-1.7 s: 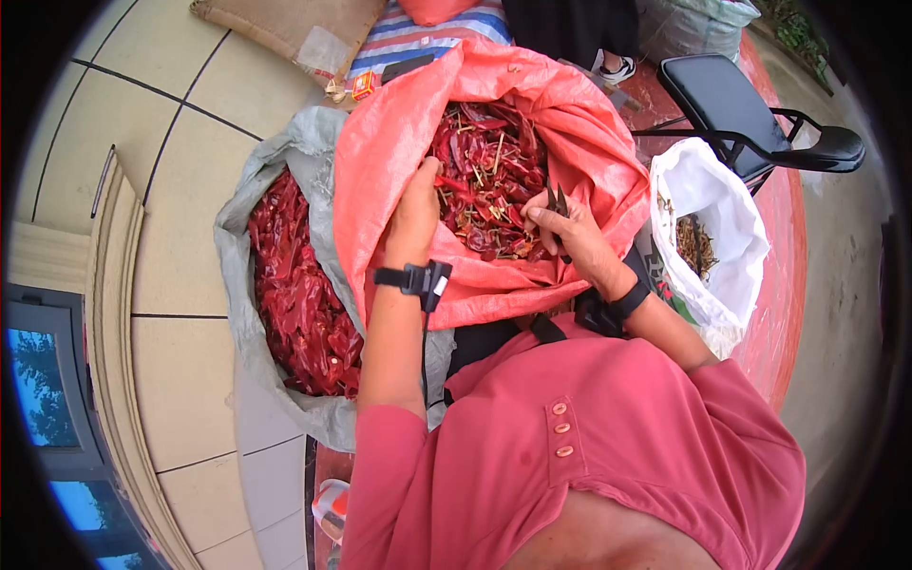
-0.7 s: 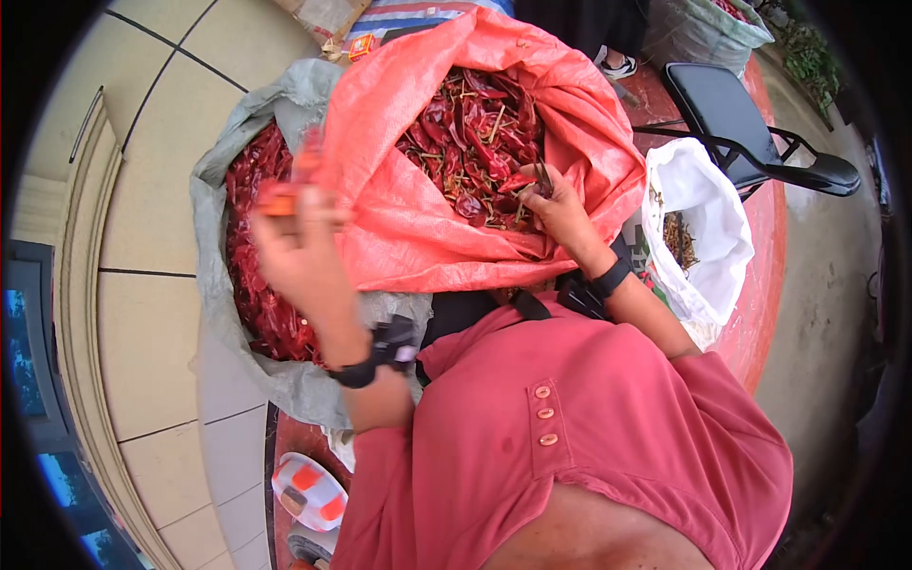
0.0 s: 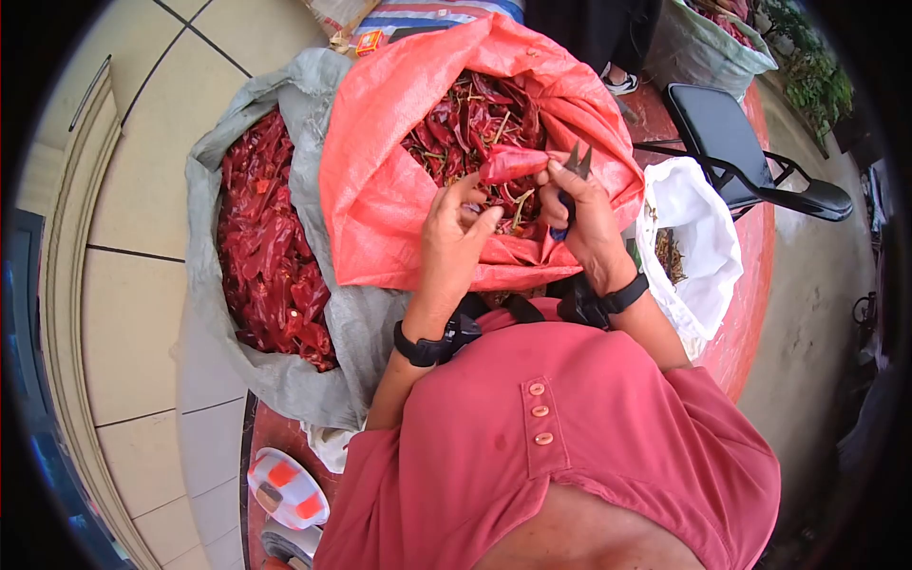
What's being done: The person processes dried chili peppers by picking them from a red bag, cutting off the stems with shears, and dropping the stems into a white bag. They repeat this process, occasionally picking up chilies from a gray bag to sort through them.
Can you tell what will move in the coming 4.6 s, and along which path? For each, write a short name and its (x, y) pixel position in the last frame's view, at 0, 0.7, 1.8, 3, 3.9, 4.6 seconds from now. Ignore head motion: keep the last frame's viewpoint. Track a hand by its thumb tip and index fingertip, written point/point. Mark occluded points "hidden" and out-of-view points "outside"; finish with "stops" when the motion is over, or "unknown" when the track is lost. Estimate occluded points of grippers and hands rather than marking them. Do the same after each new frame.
small metal shears with blue handles: (573, 177) (518, 186) (558, 209) (543, 205) (702, 220) (628, 223)
dried red chili: hidden hidden (498, 186) (515, 221) hidden hidden
long pale green chili stem: hidden hidden (529, 153) (521, 175) hidden hidden
left hand: (491, 208)/(479, 183) (222, 214)/(195, 205) (511, 189)/(495, 171) (525, 226)/(518, 217) (259, 206)/(227, 190) (486, 145)/(485, 137)
right hand: (555, 165)/(547, 165) (515, 194)/(525, 183) (524, 208)/(531, 203) (527, 187)/(511, 192) (689, 227)/(701, 228) (622, 223)/(627, 221)

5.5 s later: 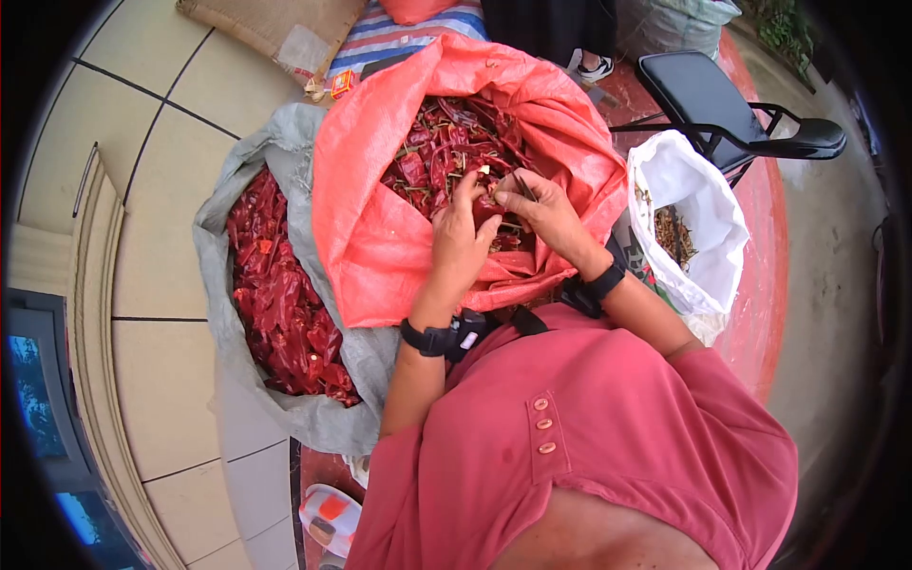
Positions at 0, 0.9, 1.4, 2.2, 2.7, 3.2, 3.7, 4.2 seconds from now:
small metal shears with blue handles: (524, 190) (543, 194) (707, 175) (484, 197) (531, 201) (545, 196) (547, 203) (553, 194)
dark red dried chili: (486, 205) (508, 209) (499, 206) hidden hidden hidden hidden hidden
dried red chili with long stem: hidden hidden hidden hidden (503, 220) (509, 219) (516, 237) (521, 232)
left hand: (496, 212)/(479, 180) (522, 214)/(517, 210) (526, 211)/(508, 183) (440, 249)/(437, 232) (505, 221)/(499, 188) (502, 217)/(516, 207) (518, 231)/(524, 247) (516, 216)/(526, 257)
right hand: (499, 197)/(498, 199) (526, 175)/(515, 176) (690, 163)/(695, 161) (494, 221)/(483, 209) (512, 213)/(499, 205) (518, 209)/(505, 203) (520, 211)/(509, 213) (522, 192)/(517, 197)

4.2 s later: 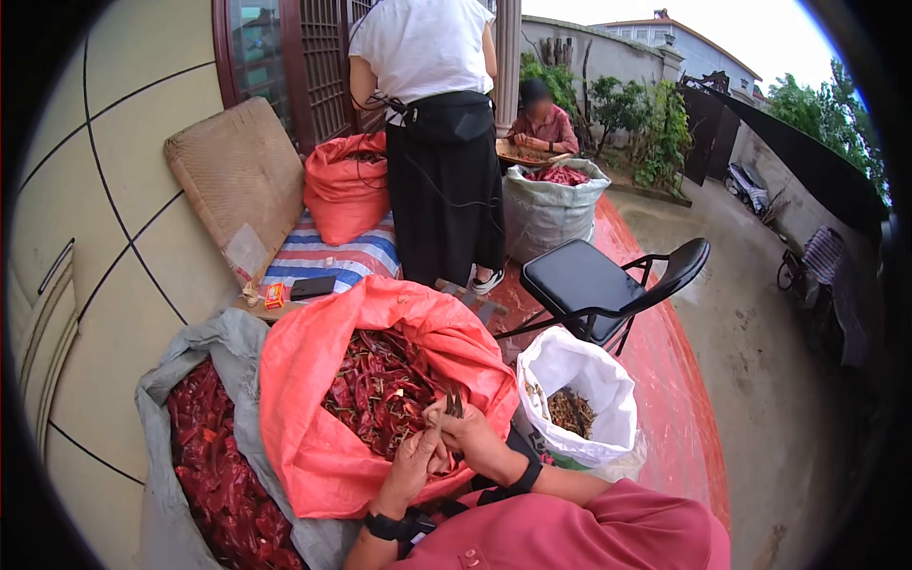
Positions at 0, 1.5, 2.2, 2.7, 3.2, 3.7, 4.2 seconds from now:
small metal shears with blue handles: (455, 409) (469, 413) (454, 445) (434, 408) (448, 399) (452, 398) (457, 412)
dried red chili: hidden hidden hidden (400, 403) (415, 411) (425, 412) (204, 428)
left hand: (429, 428)/(441, 456) (341, 480)/(337, 466) (362, 386)/(342, 375) (391, 406)/(394, 387) (409, 409)/(410, 398) (419, 412)/(421, 406) (237, 447)/(221, 440)
right hand: (432, 411)/(428, 415) (462, 413)/(458, 406) (445, 446)/(440, 438) (415, 416)/(412, 393) (425, 403)/(424, 405) (433, 402)/(432, 409) (437, 416)/(439, 421)

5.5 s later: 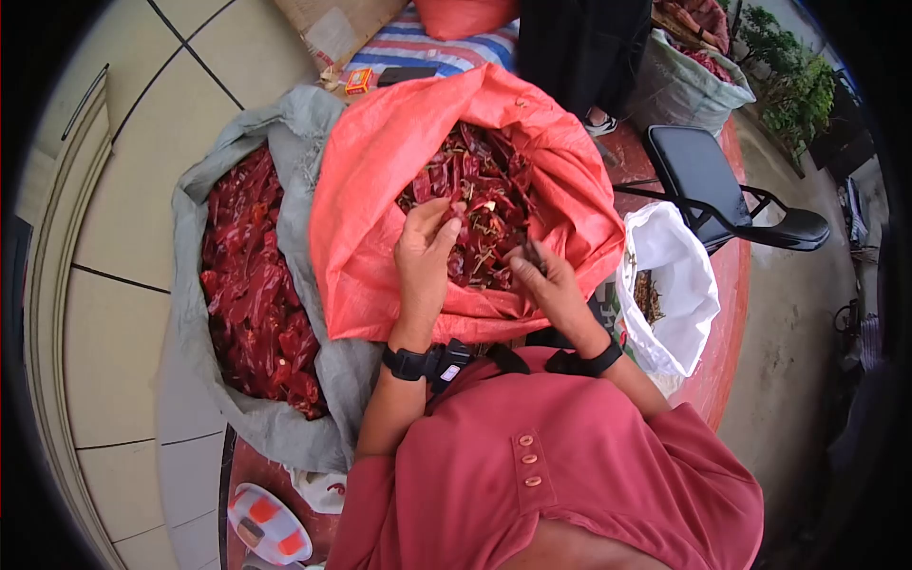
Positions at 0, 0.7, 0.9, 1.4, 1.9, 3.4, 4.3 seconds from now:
small metal shears with blue handles: (533, 256) (542, 252) (539, 257) (541, 244) (489, 233) (543, 229) (631, 250)
short dried red chili: hidden (520, 236) (516, 242) (252, 239) hidden hidden hidden
left hand: (455, 220)/(443, 200) (507, 257)/(495, 217) (512, 264)/(508, 236) (265, 248)/(239, 241) (437, 272)/(437, 261) (508, 282)/(505, 277) (262, 240)/(222, 219)
right hand: (514, 261)/(511, 264) (518, 257)/(509, 249) (524, 258)/(516, 277) (521, 250)/(516, 252) (483, 242)/(488, 240) (517, 226)/(512, 234) (619, 245)/(626, 231)

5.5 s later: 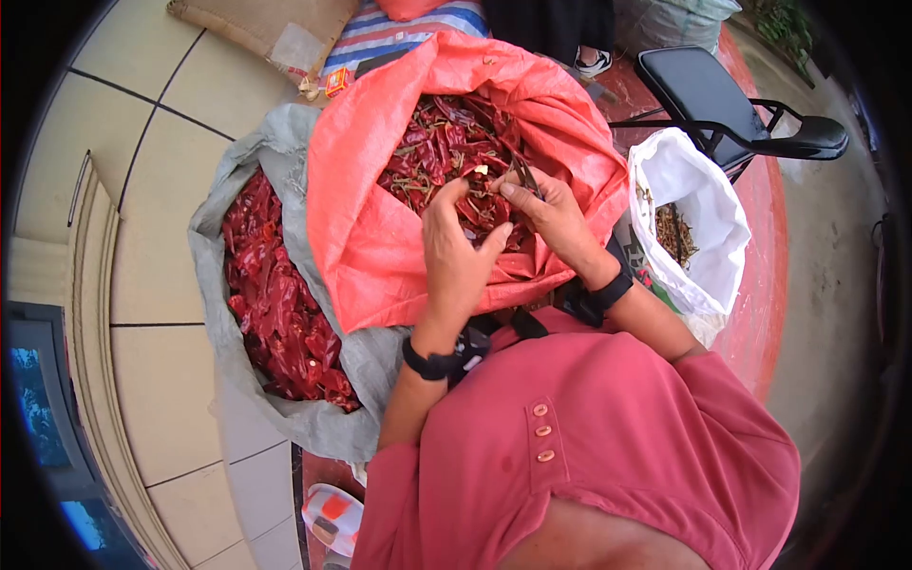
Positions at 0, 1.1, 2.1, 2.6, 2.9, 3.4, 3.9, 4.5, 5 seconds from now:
small metal shears with blue handles: (527, 181) (549, 193) (553, 239) (551, 241) (515, 223) (516, 218) (494, 260) (594, 172) (654, 184)
dried red chili: (482, 204) (508, 241) hidden hidden hidden hidden hidden hidden hidden
small dried red chili: hidden hidden hidden (454, 243) (470, 246) (474, 245) (478, 263) hidden hidden
bent tan chili stem: hidden hidden hidden (481, 236) (502, 239) (502, 231) (531, 198) (567, 157) hidden
left hand: (502, 222)/(463, 183) (512, 251)/(510, 244) (456, 260)/(449, 255) (437, 238)/(448, 238) (458, 242)/(467, 238) (482, 248)/(473, 223) (482, 255)/(478, 265) (449, 290)/(452, 285) (258, 290)/(233, 281)
right hand: (504, 191)/(495, 191) (530, 182)/(525, 187) (554, 244)/(547, 230) (539, 246)/(532, 233) (492, 244)/(484, 234) (488, 233)/(487, 234) (485, 245)/(484, 237) (565, 165)/(559, 179) (631, 181)/(621, 179)

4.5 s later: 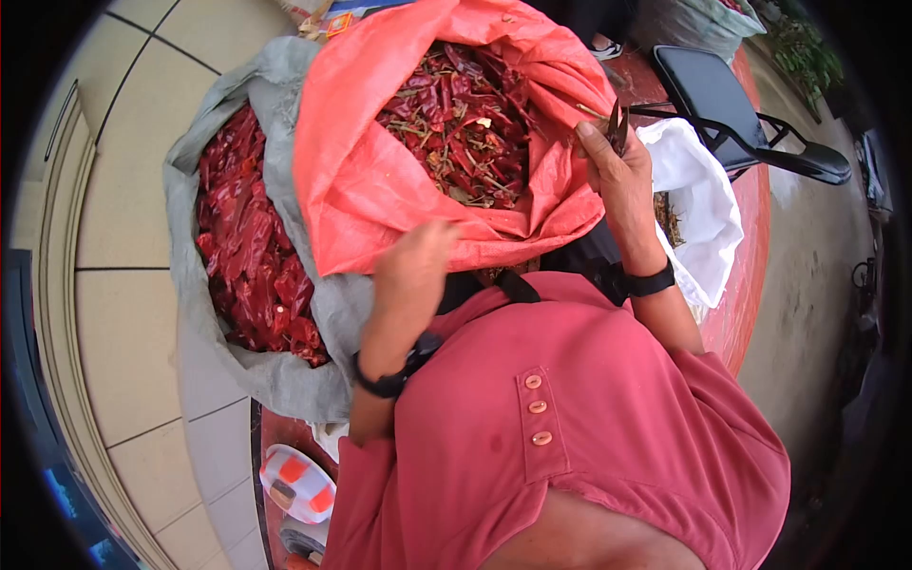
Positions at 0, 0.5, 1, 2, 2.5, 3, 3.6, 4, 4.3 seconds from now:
small metal shears with blue handles: (616, 134) (673, 158) (685, 186) (533, 178) (546, 165) (619, 135) (620, 166) (524, 180) (498, 189)
dried red chili: hidden hidden hidden (493, 189) (511, 187) (514, 207) (500, 210) (444, 212) (439, 208)
left hand: (447, 233)/(449, 230) (230, 224)/(204, 213) (465, 180)/(447, 184) (518, 200)/(512, 162) (526, 193)/(525, 203) (541, 216)/(539, 201) (529, 224)/(525, 177) (475, 220)/(453, 170) (463, 220)/(427, 156)
right hand: (587, 121)/(577, 134) (650, 150)/(639, 147) (672, 180)/(683, 166) (502, 179)/(500, 170) (512, 165)/(512, 169) (591, 124)/(580, 120) (604, 165)/(601, 151) (510, 181)/(508, 166) (489, 204)/(491, 183)

